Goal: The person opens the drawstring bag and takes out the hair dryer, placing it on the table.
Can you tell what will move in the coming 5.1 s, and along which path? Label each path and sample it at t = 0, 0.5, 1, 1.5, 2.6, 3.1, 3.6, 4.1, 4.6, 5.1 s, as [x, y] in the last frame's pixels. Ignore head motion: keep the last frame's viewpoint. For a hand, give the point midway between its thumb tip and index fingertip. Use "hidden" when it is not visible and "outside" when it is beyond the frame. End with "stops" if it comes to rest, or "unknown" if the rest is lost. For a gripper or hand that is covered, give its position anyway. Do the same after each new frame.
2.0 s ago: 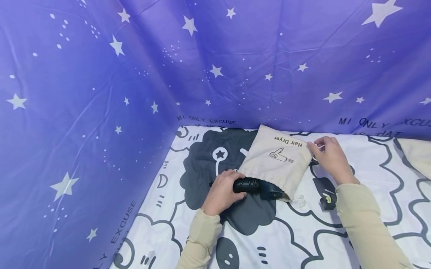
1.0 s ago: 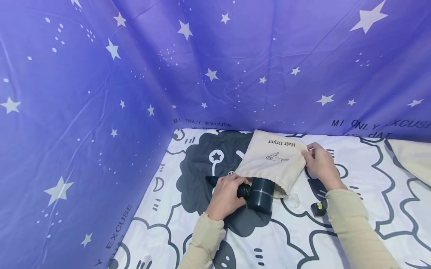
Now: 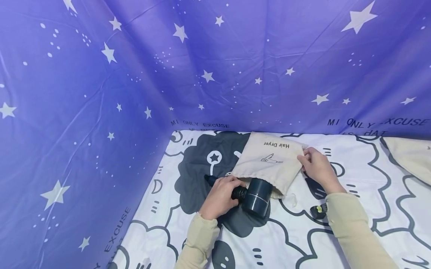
dark teal hair dryer: [257, 194] [254, 199] [251, 202] [248, 205] [242, 207] [240, 207] [235, 208] [234, 207] [233, 204] [224, 202]
left hand: [247, 194] [242, 195] [237, 196] [235, 197] [230, 197] [229, 196] [222, 197] [222, 198] [221, 197] [212, 197]
right hand: [307, 156] [308, 155] [308, 155] [309, 160] [303, 164] [305, 164] stops

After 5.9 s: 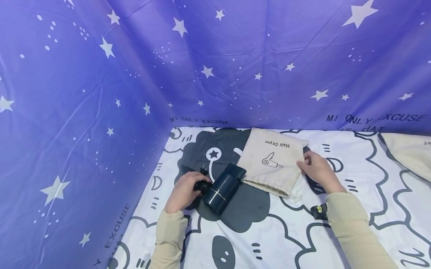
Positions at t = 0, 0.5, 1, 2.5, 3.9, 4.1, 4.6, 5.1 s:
dark teal hair dryer: [220, 190] [215, 169] [211, 158] [196, 147] [199, 151] stops
beige drawstring hair dryer bag: [270, 161] [270, 161] [270, 161] [270, 161] [271, 161] [270, 161] [258, 162] [247, 164]
left hand: [209, 187] [208, 176] [209, 168] [204, 163] [242, 173] [241, 174] [229, 178] [220, 189]
right hand: [307, 162] [308, 161] [307, 162] [307, 163] [306, 162] [306, 159] [295, 153] [280, 155]

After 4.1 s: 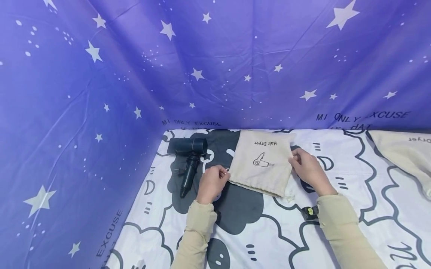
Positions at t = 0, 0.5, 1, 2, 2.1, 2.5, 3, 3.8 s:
beige drawstring hair dryer bag: [261, 161] [250, 163] [239, 165] [240, 166] [240, 166] [234, 169] stops
left hand: [233, 175] [221, 180] [213, 191] [218, 183] [218, 183] [209, 183] [231, 174] [272, 170]
right hand: [297, 158] [286, 153] [272, 155] [274, 159] [272, 160] [267, 164] [278, 161] [320, 162]

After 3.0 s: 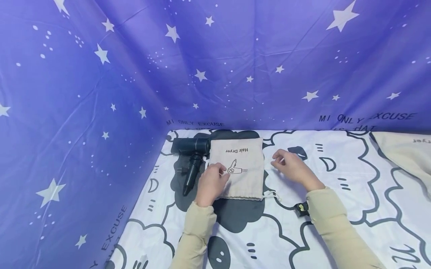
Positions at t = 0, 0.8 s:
left hand: [233, 173] [274, 170]
right hand: [279, 162] [322, 162]

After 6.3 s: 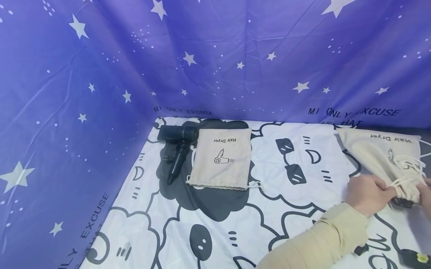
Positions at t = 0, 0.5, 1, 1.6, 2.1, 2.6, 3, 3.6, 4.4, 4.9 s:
beige drawstring hair dryer bag: [387, 158] [368, 157] [345, 154] [323, 153] [313, 153] [302, 152] [292, 152] [283, 152] stops
left hand: [401, 190] [386, 189] [361, 186] [332, 184] [317, 181] [306, 180] [296, 180] [285, 181] [287, 184] [288, 179]
right hand: outside [414, 176] [388, 174] [357, 170] [342, 169] [330, 169] [318, 169] [306, 170] [302, 185] [301, 179]

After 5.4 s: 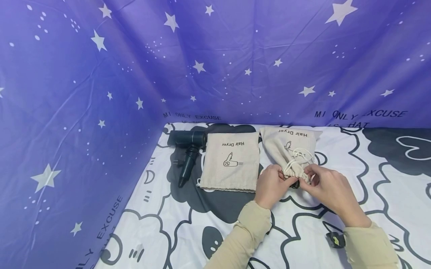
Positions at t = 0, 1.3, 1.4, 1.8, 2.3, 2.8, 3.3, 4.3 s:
left hand: [297, 179] [286, 182] [285, 182] [286, 183] [285, 182] [282, 180] [281, 180] [276, 179]
right hand: [310, 179] [309, 181] [309, 181] [309, 181] [306, 180] [312, 180] [312, 180] [323, 178]

